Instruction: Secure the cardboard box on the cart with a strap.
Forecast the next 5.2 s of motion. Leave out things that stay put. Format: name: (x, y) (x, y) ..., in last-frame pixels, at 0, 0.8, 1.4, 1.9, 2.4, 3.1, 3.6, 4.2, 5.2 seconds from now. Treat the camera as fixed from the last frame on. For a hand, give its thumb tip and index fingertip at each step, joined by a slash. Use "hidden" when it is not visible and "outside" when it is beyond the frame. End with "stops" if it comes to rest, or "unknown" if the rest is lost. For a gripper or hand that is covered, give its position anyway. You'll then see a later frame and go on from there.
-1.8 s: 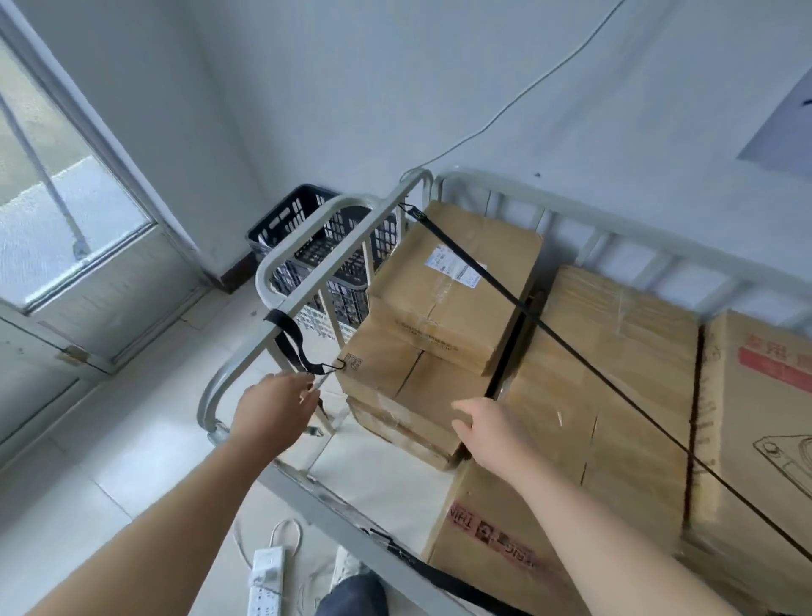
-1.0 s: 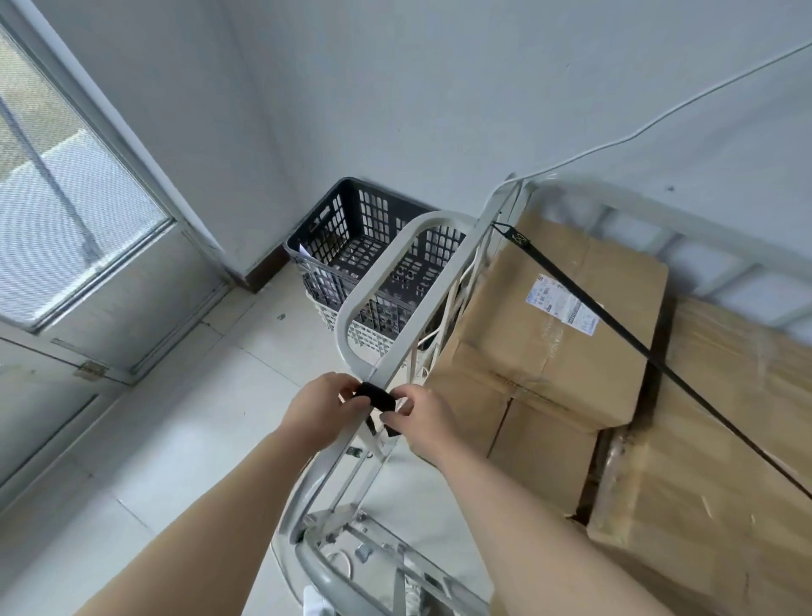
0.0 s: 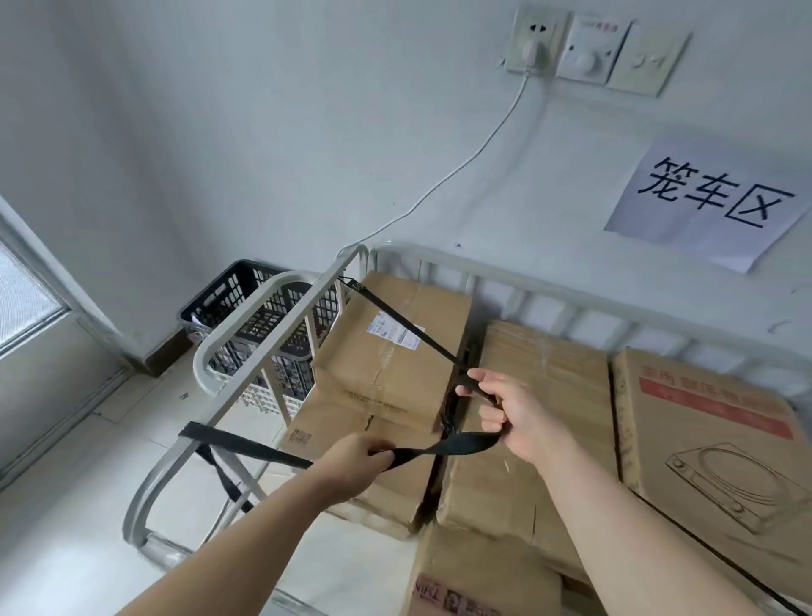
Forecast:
black elastic strap with metal hooks: (457, 445) (656, 470) (605, 401) (447, 383) (405, 382) (449, 379) (494, 390) (525, 393) (713, 425)
left hand: (391, 453)/(399, 464) (525, 355)/(525, 358) (414, 367)/(396, 364) (314, 384)/(310, 386) (292, 383)/(291, 383) (283, 433)/(263, 445) (271, 457)/(285, 413) (390, 421)/(394, 437) (587, 392)/(594, 396)
right hand: (479, 389)/(466, 378) (719, 416)/(725, 434) (688, 405)/(682, 414) (526, 384)/(531, 391) (472, 380)/(478, 383) (530, 392)/(536, 400) (574, 401)/(579, 413) (592, 403)/(597, 417) outside

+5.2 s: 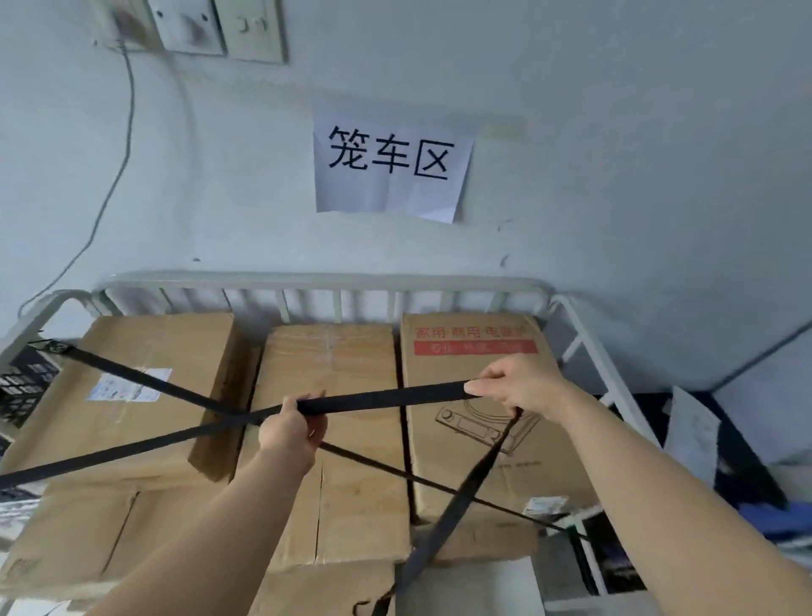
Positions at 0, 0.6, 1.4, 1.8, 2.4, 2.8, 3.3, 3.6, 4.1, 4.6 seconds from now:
black elastic strap with metal hooks: (381, 399) (543, 350) (552, 327) (570, 331) (568, 330) (575, 336) (574, 339) (573, 331) (571, 343) (573, 335)
left hand: (296, 398)/(307, 398) (523, 351)/(515, 335) (551, 311)/(553, 320) (564, 323)/(572, 327) (558, 328)/(562, 329) (568, 408)/(552, 401) (565, 403)/(560, 404) (554, 296)/(561, 303) (561, 353)/(558, 337) (595, 379)/(600, 365)
right hand: (463, 382)/(477, 394) (575, 337)/(576, 339) (609, 325)/(601, 330) (594, 322)/(574, 329) (606, 324)/(598, 331) (611, 333)/(608, 341) (612, 336)/(606, 346) (610, 342)/(602, 355) (619, 347)/(612, 354) (620, 353)/(622, 360)

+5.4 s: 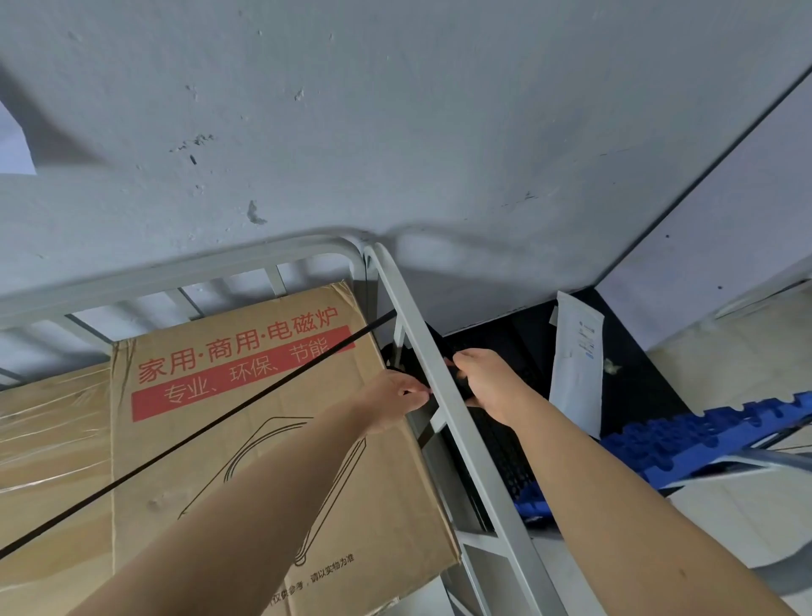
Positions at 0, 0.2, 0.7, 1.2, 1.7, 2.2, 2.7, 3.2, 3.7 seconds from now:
black elastic strap with metal hooks: (378, 323) (378, 322) (362, 338) (194, 542) outside outside outside outside outside
left hand: (425, 392)/(430, 388) (413, 416)/(411, 405) (362, 472)/(319, 510) outside unknown
right hand: (456, 360)/(441, 368) (455, 360)/(440, 371) (455, 376)/(444, 383) (320, 481)/(316, 431) outside outside outside outside outside

